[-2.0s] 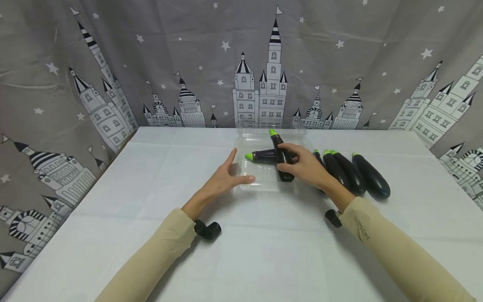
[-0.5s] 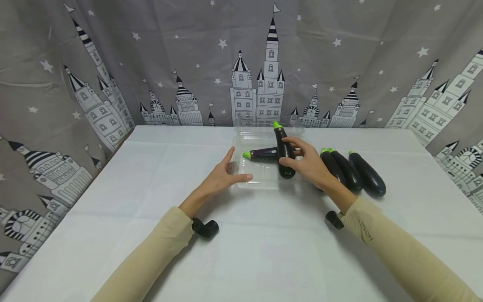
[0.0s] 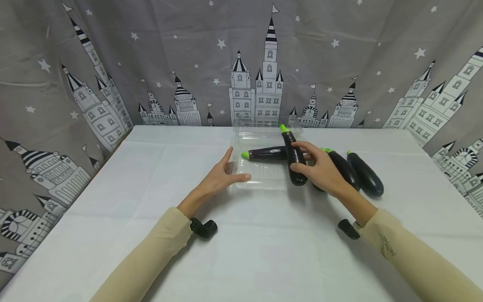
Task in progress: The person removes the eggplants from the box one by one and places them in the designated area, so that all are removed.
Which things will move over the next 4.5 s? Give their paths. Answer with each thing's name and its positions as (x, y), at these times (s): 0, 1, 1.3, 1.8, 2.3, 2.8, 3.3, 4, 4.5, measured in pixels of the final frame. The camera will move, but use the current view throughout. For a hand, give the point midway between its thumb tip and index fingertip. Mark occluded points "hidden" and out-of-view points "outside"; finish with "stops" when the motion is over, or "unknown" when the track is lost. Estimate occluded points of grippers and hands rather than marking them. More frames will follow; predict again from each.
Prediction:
dark eggplant with green stem: (294, 157) (328, 161) (348, 161) (382, 161) (392, 167) (381, 174) stops
right hand: (282, 153) (318, 159) (337, 156) (369, 155) (382, 160) (375, 169) stops

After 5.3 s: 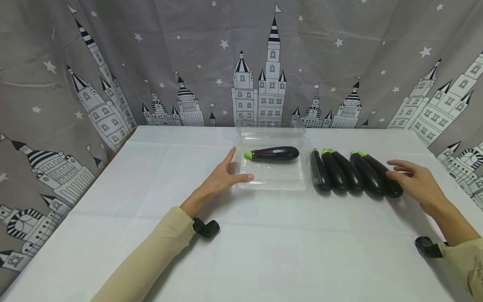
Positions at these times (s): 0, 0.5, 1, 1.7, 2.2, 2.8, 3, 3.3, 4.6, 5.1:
dark eggplant with green stem: (272, 154) (272, 154) (272, 154) (272, 154) (272, 154) (272, 154) (272, 154) (272, 154) (267, 165) (268, 164)
right hand: (378, 165) (376, 157) (356, 156) (326, 156) (300, 158) (276, 155) (272, 152) (267, 149) (259, 163) (258, 165)

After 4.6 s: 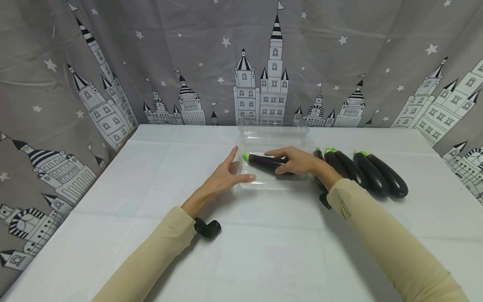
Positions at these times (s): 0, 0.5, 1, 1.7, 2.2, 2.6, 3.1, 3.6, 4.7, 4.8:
dark eggplant with green stem: (269, 164) (270, 164) (272, 161) (276, 159) (281, 155) (283, 155) (286, 153) (292, 152) (332, 161) (338, 160)
right hand: (261, 163) (260, 165) (260, 160) (262, 160) (267, 154) (268, 153) (273, 151) (278, 150) (319, 157) (325, 158)

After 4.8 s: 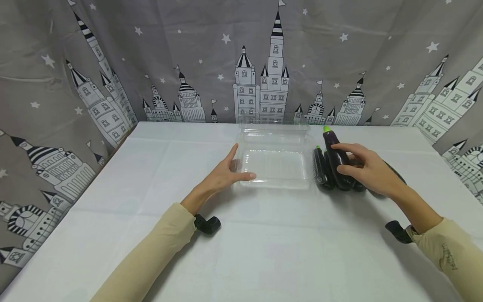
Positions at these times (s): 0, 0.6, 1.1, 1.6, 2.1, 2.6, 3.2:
dark eggplant with green stem: (338, 159) (366, 160) (389, 163) (409, 165) (416, 173) (407, 173) (405, 175)
right hand: (325, 156) (352, 159) (375, 159) (394, 160) (403, 166) (395, 168) (394, 169)

